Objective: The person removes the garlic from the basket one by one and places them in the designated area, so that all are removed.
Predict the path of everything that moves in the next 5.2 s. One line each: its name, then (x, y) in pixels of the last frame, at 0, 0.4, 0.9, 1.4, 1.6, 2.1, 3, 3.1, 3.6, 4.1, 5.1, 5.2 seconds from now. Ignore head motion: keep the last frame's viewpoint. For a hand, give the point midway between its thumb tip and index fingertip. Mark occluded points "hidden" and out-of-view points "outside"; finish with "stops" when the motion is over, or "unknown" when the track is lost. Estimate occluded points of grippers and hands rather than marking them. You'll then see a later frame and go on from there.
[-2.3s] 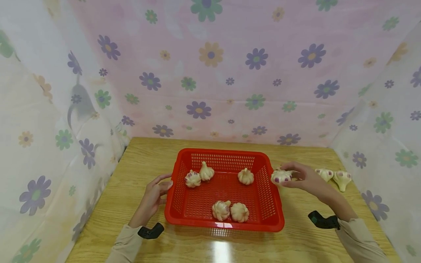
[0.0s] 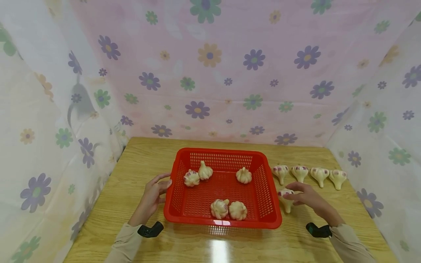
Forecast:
right hand: (292, 192) (289, 191) (290, 190) (290, 190) (290, 190) (295, 186) (287, 168) (282, 167) (262, 169) (247, 171) (222, 168) (219, 169)

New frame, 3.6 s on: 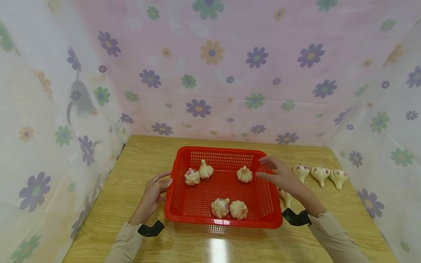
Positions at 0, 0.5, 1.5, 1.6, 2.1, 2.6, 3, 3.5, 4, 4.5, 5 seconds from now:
purple-marked garlic bulb: (205, 170) (205, 170) (205, 170) (205, 170) (205, 170) (203, 174) (204, 176) (205, 177) (208, 176) (220, 176) (238, 174)
right hand: (264, 168) (249, 170) (223, 168) (220, 168) (209, 166) (207, 173) (208, 177) (208, 179) (210, 177) (221, 177) (241, 173)

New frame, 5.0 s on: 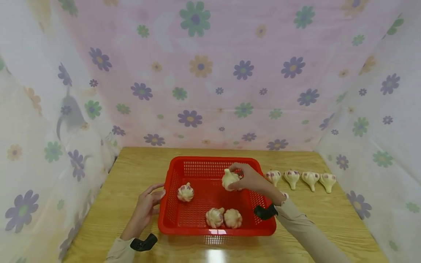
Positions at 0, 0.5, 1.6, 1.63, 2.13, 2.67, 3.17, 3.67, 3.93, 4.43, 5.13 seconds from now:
purple-marked garlic bulb: (230, 180) (247, 176) (275, 181) (277, 181) (287, 187) (296, 197) (302, 204) stops
right hand: (233, 180) (251, 174) (280, 178) (281, 178) (293, 185) (301, 194) (306, 199) (307, 207) (308, 202) unknown

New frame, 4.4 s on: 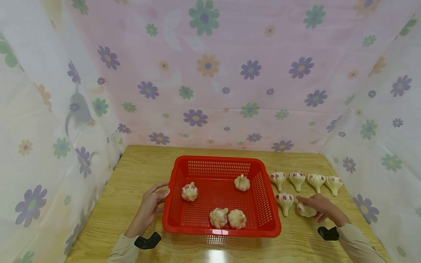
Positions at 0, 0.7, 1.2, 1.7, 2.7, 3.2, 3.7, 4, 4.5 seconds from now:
cream garlic bulb: (242, 183) (242, 183) (242, 183) (242, 183) (242, 183) (235, 183) (224, 184) (223, 181) (226, 177)

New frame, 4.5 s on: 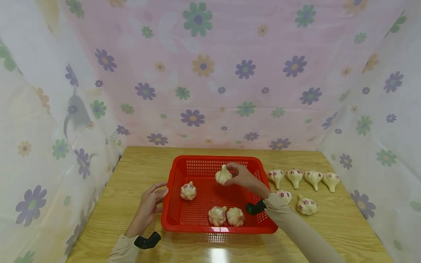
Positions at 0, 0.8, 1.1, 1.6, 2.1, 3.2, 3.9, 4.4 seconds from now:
cream garlic bulb: (224, 175) (244, 174) (257, 175) (274, 178) (287, 183) (311, 188) (326, 199) (329, 208)
right hand: (228, 176) (252, 174) (264, 175) (282, 177) (295, 179) (321, 186) (336, 196) (337, 206)

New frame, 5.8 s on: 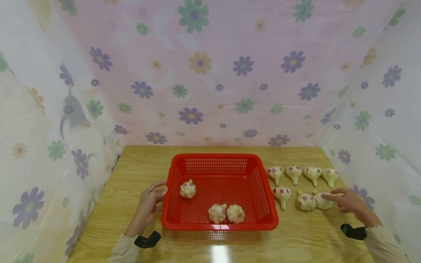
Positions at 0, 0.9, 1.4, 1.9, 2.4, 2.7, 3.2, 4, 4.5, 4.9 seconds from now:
right hand: (335, 193) (318, 177) (296, 175) (270, 177) (249, 189) (241, 194) (234, 207) (240, 216) (238, 217) (241, 208)

